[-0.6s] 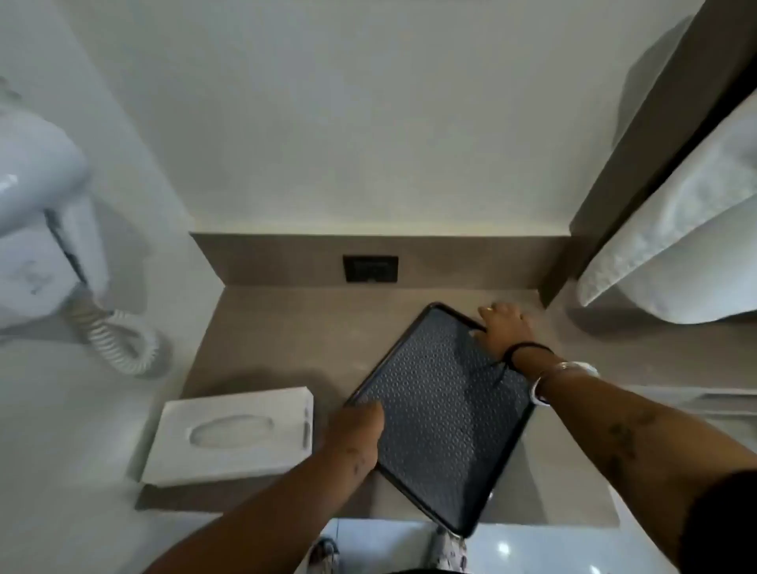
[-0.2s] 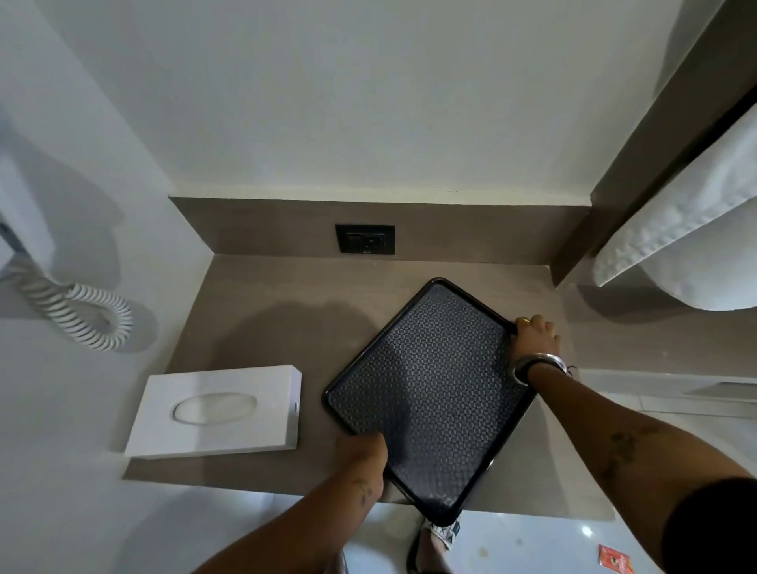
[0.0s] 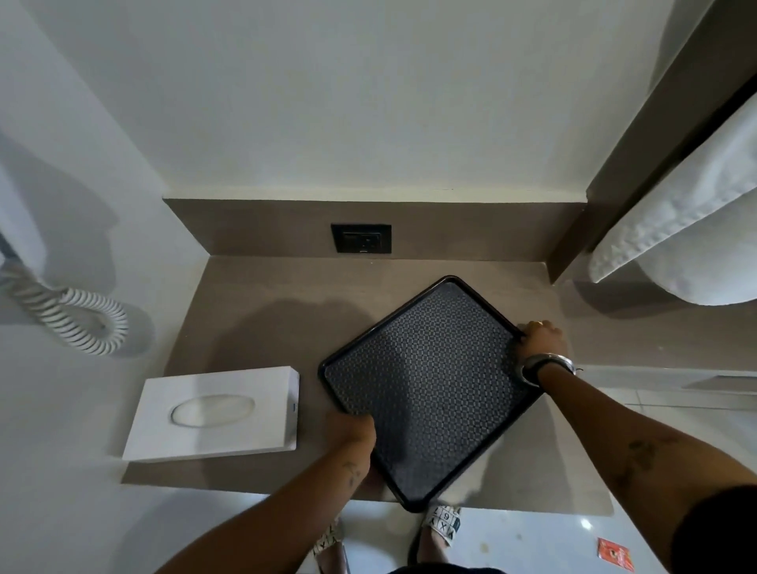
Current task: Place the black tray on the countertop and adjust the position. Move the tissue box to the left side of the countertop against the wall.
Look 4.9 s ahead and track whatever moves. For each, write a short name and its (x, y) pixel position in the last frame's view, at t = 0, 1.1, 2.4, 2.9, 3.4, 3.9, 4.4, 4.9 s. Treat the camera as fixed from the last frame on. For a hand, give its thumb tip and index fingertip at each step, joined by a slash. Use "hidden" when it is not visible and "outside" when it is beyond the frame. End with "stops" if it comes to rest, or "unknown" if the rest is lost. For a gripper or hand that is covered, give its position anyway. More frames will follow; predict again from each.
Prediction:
black rectangular tray: (431, 386) (411, 356) (412, 314) stops
white tissue box: (213, 413) (213, 413) (213, 413) (213, 413) (217, 410) (209, 324) (207, 328) (203, 318)
left hand: (355, 417)/(345, 417) (388, 398)/(360, 359) (387, 390)/(367, 353) (275, 421)/(265, 349) (214, 461)/(227, 367) (245, 329)/(181, 302) (248, 324)/(191, 305) (246, 363)/(219, 316)
right hand: (521, 341)/(517, 331) (436, 418)/(465, 381) (405, 389)/(431, 355) (323, 465)/(332, 407) (312, 467)/(326, 407) (315, 465)/(328, 409) stops

